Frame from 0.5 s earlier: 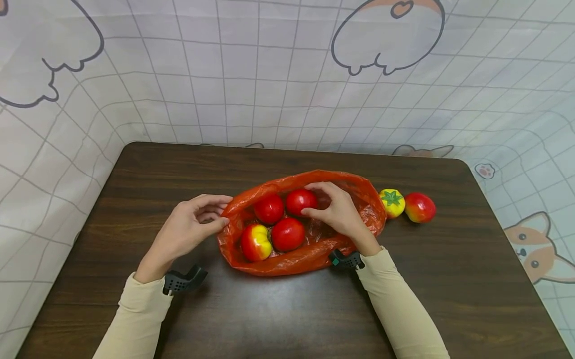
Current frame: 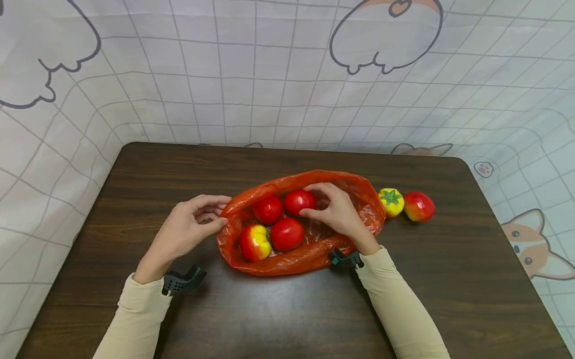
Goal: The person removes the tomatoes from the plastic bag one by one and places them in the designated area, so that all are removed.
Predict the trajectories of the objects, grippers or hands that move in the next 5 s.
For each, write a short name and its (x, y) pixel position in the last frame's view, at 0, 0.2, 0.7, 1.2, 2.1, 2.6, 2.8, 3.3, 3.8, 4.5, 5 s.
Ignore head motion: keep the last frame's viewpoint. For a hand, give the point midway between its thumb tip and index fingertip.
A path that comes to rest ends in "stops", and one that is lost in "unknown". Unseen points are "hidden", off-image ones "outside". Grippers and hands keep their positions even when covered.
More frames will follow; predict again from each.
red tomato: (299, 202) (299, 203) (303, 200) (310, 199) (351, 194) (382, 197) (390, 201) (401, 210) (409, 221) (398, 231) (398, 229)
right hand: (301, 200) (301, 201) (304, 199) (312, 198) (351, 194) (380, 197) (387, 200) (398, 209) (406, 219) (396, 229) (397, 227)

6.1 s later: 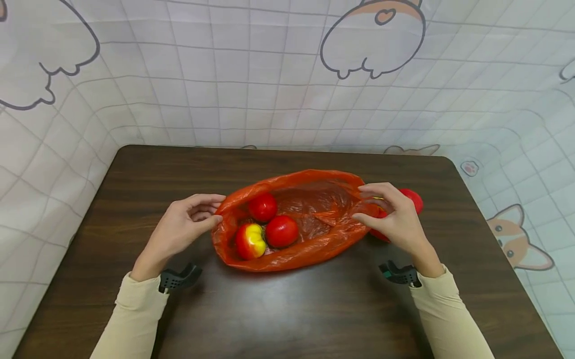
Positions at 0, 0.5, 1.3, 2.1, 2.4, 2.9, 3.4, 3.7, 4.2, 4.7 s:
red tomato: (281, 231) (281, 231) (281, 231) (282, 231) (282, 232) (284, 228) (292, 218) (300, 215) (321, 206) (347, 201)
right hand: (356, 203) (320, 205) (289, 219) (284, 228) (285, 228) (289, 225) (297, 216) (305, 212) (327, 204) (352, 200)

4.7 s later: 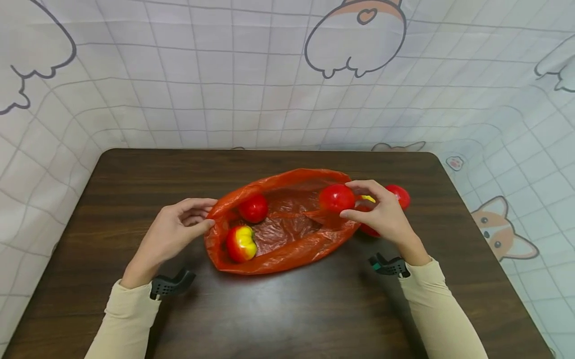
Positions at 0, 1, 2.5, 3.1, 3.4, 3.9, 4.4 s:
red tomato: (337, 199) (392, 201) (408, 224) stops
right hand: (342, 198) (394, 199) (407, 223) (410, 223) (416, 218) (392, 205) (356, 197)

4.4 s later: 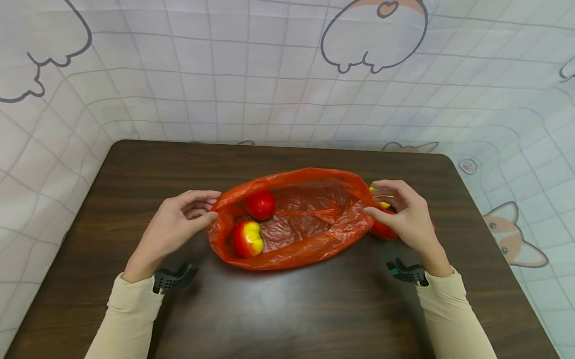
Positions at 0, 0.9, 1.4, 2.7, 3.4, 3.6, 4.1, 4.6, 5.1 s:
red and yellow tomato: (248, 239) (248, 239) (248, 239) (248, 242) (248, 242) (248, 242) (248, 239) (262, 227) (285, 218)
right hand: (367, 197) (307, 197) (274, 209) (251, 235) (251, 238) (252, 238) (255, 234) (269, 221) (292, 215)

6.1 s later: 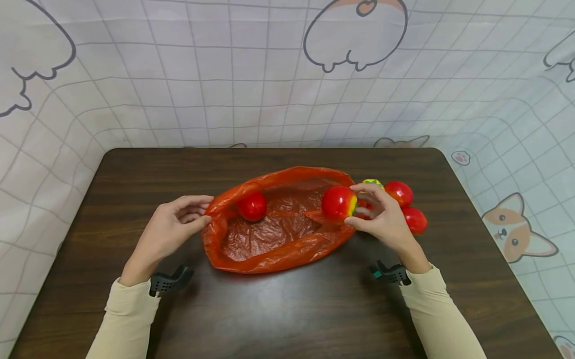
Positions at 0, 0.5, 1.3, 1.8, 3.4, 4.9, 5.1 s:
red and yellow tomato: (339, 203) (383, 192) (425, 184) (432, 188) (427, 201) stops
right hand: (346, 203) (388, 191) (425, 186) (432, 190) (441, 194) (335, 182) (324, 184)

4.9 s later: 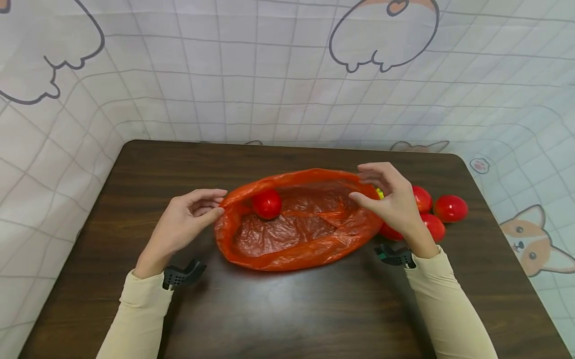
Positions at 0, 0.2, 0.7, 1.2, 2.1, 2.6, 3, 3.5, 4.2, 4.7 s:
round red tomato: (267, 203) (267, 203) (267, 203) (267, 203) (266, 201) (266, 202) (268, 204) (275, 206) (295, 204) (317, 211)
right hand: (353, 183) (341, 184) (309, 189) (280, 197) (269, 197) (267, 200) (270, 203) (277, 205) (298, 204) (320, 210)

